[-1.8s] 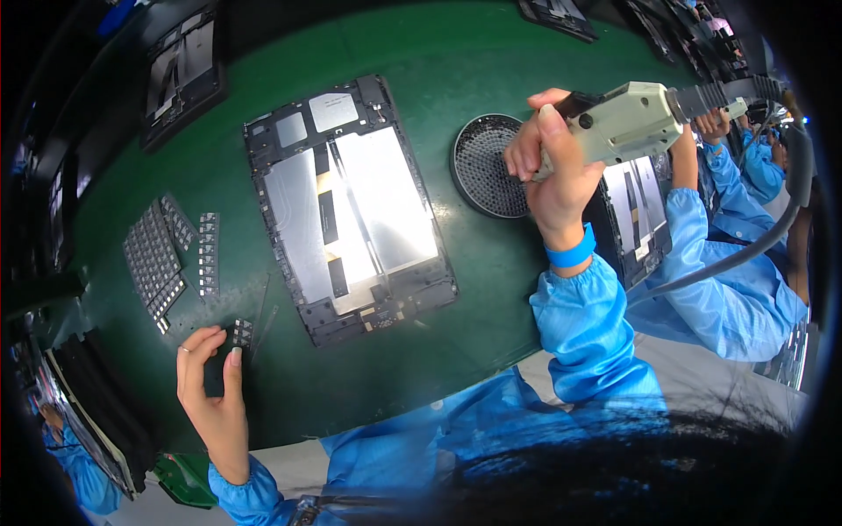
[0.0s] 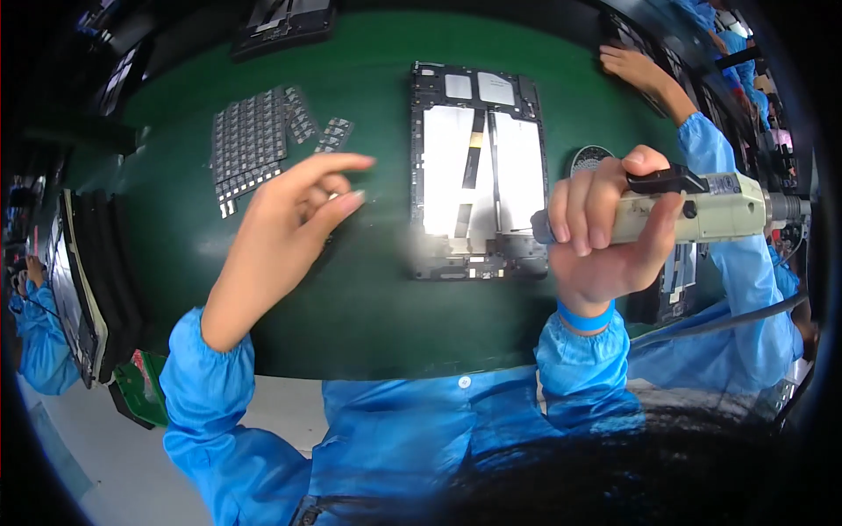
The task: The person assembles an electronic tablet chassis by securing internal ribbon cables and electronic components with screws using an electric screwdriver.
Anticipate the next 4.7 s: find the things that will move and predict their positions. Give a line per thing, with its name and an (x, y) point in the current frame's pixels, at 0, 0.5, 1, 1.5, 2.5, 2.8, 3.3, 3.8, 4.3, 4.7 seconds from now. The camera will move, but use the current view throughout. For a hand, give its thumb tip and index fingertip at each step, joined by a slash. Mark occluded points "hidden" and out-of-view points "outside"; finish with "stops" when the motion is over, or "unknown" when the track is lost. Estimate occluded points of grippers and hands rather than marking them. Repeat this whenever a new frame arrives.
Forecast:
electric screwdriver: (678, 210) (601, 178) (565, 174) (517, 163) (507, 160) (507, 160) (517, 163) (511, 145) (717, 299) (721, 201)
left hand: (352, 210)/(340, 213) (426, 221)/(425, 209) (421, 220)/(417, 205) (417, 232)/(401, 208) (417, 232)/(403, 210) (416, 232)/(402, 209) (415, 231)/(404, 209) (423, 227)/(401, 209) (416, 229)/(396, 205) (407, 233)/(389, 206)
right hand: (681, 203)/(637, 156) (625, 172)/(539, 121) (628, 171)/(533, 106) (562, 154)/(477, 108) (502, 142)/(476, 120) (497, 143)/(475, 121) (466, 151)/(468, 140) (424, 165)/(433, 135) (676, 394)/(658, 354) (709, 192)/(695, 161)

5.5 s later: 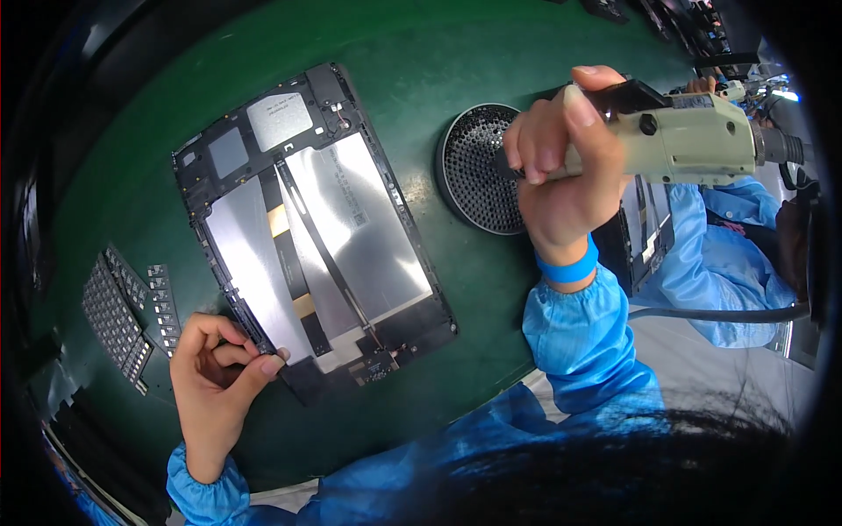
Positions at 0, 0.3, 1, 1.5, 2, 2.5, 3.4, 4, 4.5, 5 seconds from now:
electric screwdriver: (658, 142) (670, 151) (659, 146) (653, 146) (648, 133) (444, 450) (272, 456) (296, 447) (739, 225) (711, 198)
tablet chassis: (316, 237) (316, 237) (316, 237) (316, 237) (316, 237) (316, 237) (316, 237) (316, 237) (293, 255) (123, 70)
left hand: (271, 358)/(239, 341) (271, 355)/(238, 337) (268, 358)/(239, 341) (267, 356)/(237, 337) (270, 350)/(242, 340) (271, 341)/(250, 331) (275, 343)/(256, 330) (252, 355)/(241, 340) (369, 372)/(345, 335) (148, 143)/(127, 112)
right hand: (586, 95)/(570, 57) (606, 103)/(591, 64) (595, 101)/(589, 72) (587, 101)/(579, 82) (570, 94)/(559, 75) (455, 404)/(270, 320) (239, 414)/(200, 351) (213, 433)/(220, 385) (716, 184)/(688, 135) (673, 173)/(646, 123)

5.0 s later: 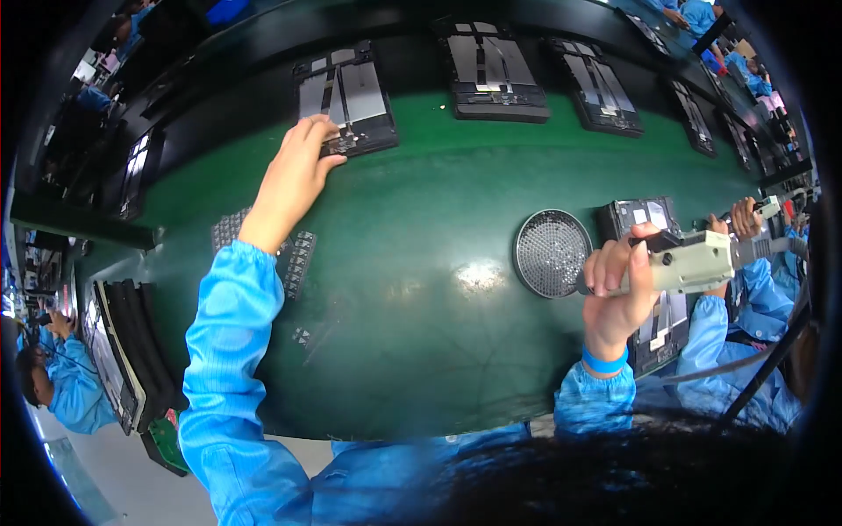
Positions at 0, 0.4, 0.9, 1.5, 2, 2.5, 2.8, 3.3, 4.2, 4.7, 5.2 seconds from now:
electric screwdriver: (674, 267) (678, 274) (685, 263) (656, 242) (648, 236) (636, 233) (660, 253) (652, 254) (633, 250) (627, 249) (638, 250)
tablet chassis: (342, 100) (203, 168) stops
tablet chassis: (493, 72) (493, 72) (505, 89) (482, 105) (444, 239) (440, 254) stops
left hand: (340, 155)/(333, 127) (427, 119)/(414, 76) (477, 96)/(432, 64) (443, 82)/(445, 77) (379, 317)/(358, 275) (397, 360)/(381, 311) (311, 352)/(297, 315) (314, 340)/(302, 331) (301, 327)/(299, 323) (305, 332)/(295, 330) (313, 315)/(307, 307)
right hand: (641, 249)/(635, 223) (649, 258)/(643, 233) (655, 238)/(652, 213) (616, 218)/(617, 201) (606, 213)/(608, 201) (596, 214)/(599, 205) (636, 228)/(628, 203) (632, 232)/(616, 203) (586, 237)/(587, 219) (576, 247)/(580, 223) (609, 233)/(596, 205)

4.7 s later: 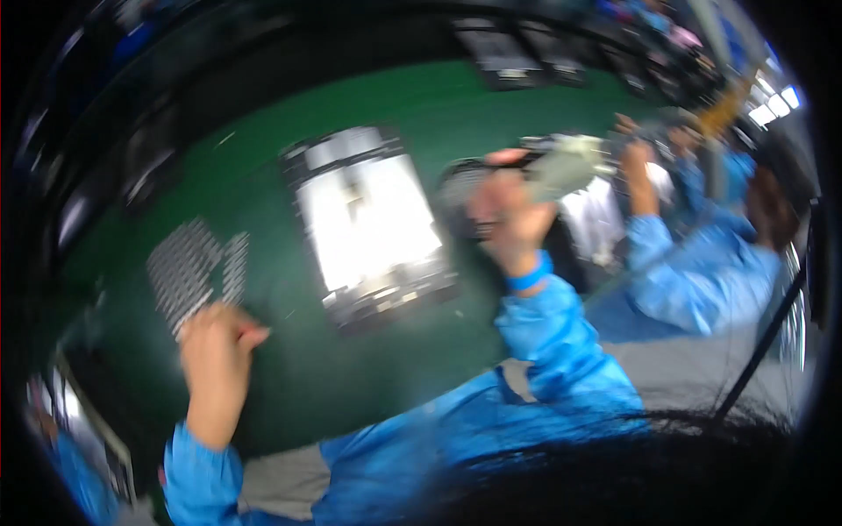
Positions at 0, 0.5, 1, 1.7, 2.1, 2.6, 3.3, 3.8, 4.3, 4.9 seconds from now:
electric screwdriver: (555, 174) (566, 173) (537, 198) (441, 203) (366, 202) (357, 206) (357, 182) (568, 162) (557, 152) (558, 159)
left hand: (260, 333)/(251, 332) (265, 311)/(256, 306) (316, 274)/(321, 259) (330, 269)/(326, 250) (337, 278)/(317, 259) (332, 281)/(316, 257) (333, 276)/(316, 253) (327, 285)/(307, 264) (324, 287)/(307, 267) (329, 276)/(314, 263)
right hand: (506, 180)/(505, 160) (534, 163)/(517, 142) (528, 186)/(485, 163) (413, 197)/(386, 169) (325, 201)/(310, 186) (321, 207)/(308, 189) (278, 238)/(289, 219) (528, 148)/(530, 137) (507, 141)/(507, 133) (517, 145)/(512, 135)

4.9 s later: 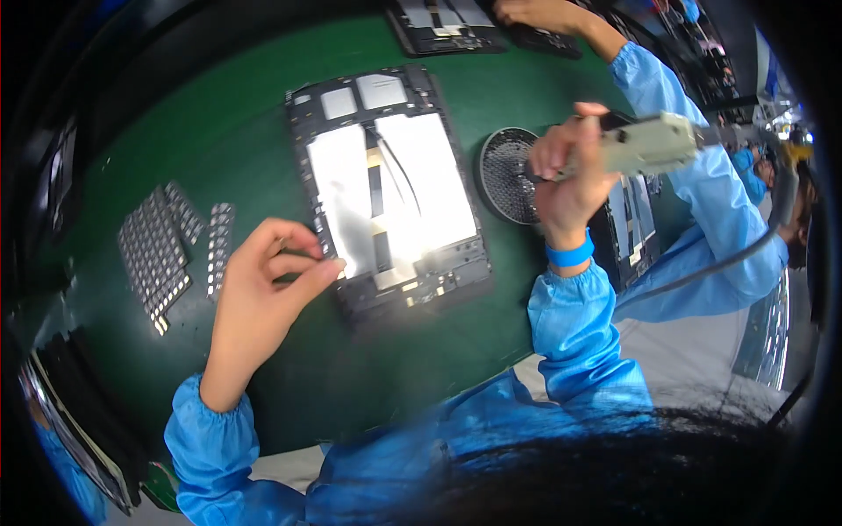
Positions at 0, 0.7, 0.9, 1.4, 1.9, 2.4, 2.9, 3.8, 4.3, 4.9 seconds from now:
electric screwdriver: (631, 147) (408, 233) (397, 235) (383, 236) (458, 231) (466, 237) (382, 249) (363, 254) (667, 200) (670, 176)
tablet chassis: (388, 191) (388, 191) (388, 191) (388, 191) (388, 191) (388, 191) (388, 191) (388, 191) (388, 191) (230, 139)
left hand: (333, 267)/(313, 249) (334, 257)/(319, 240) (335, 258)/(321, 242) (332, 257)/(320, 241) (319, 264)/(311, 246) (345, 299)/(341, 276) (332, 251)/(315, 229) (332, 256)/(319, 233) (380, 331)/(331, 247) (156, 269)/(167, 230)
right hand: (586, 121)/(578, 107) (371, 218)/(331, 176) (367, 218)/(325, 178) (317, 252)/(319, 212) (485, 198)/(378, 163) (517, 199)/(389, 151) (347, 232)/(319, 189) (298, 252)/(308, 210) (649, 170)/(599, 127) (651, 163)/(624, 118)

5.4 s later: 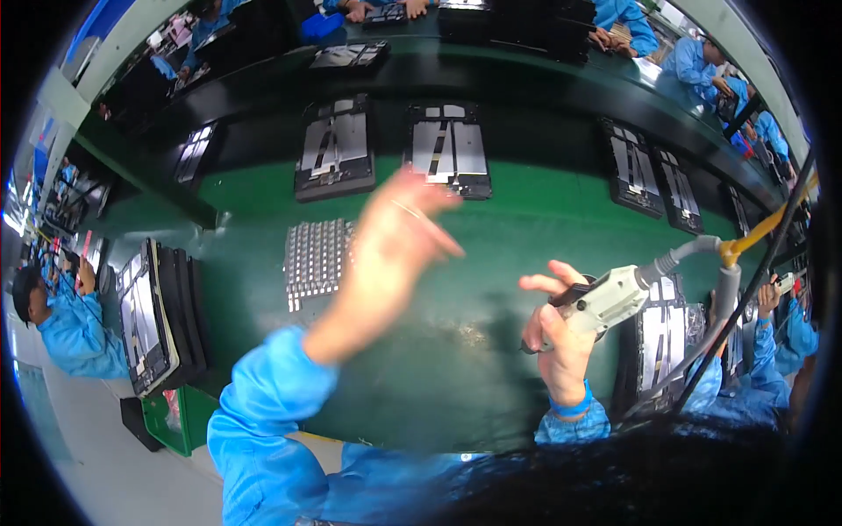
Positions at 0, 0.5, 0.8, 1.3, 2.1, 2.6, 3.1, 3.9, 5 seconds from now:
electric screwdriver: (603, 302) (619, 316) (622, 312) (676, 319) (671, 316) (671, 324) (667, 327) (658, 327) (641, 334)
tablet chassis: (447, 149) (447, 149) (447, 149) (433, 147) (467, 168) (489, 308) stops
long circuit board strip: (372, 282) (372, 282) (372, 282) (372, 282) (372, 282) (372, 282) (408, 306) (406, 316) (385, 323)
left hand: (421, 228)/(413, 179) (548, 359)/(574, 297) (573, 422)/(610, 317) (409, 183)/(398, 158) (450, 200)/(419, 182) (400, 289)/(399, 256) (414, 299)/(404, 261) (417, 296)/(411, 284) (399, 290)/(407, 278)
right hand: (544, 308)/(558, 262) (540, 335)/(559, 283) (543, 351)/(541, 291) (657, 302)/(644, 277) (659, 298)/(644, 278) (657, 309)/(639, 285) (652, 313)/(635, 289) (638, 315)/(621, 290) (632, 319)/(611, 295)

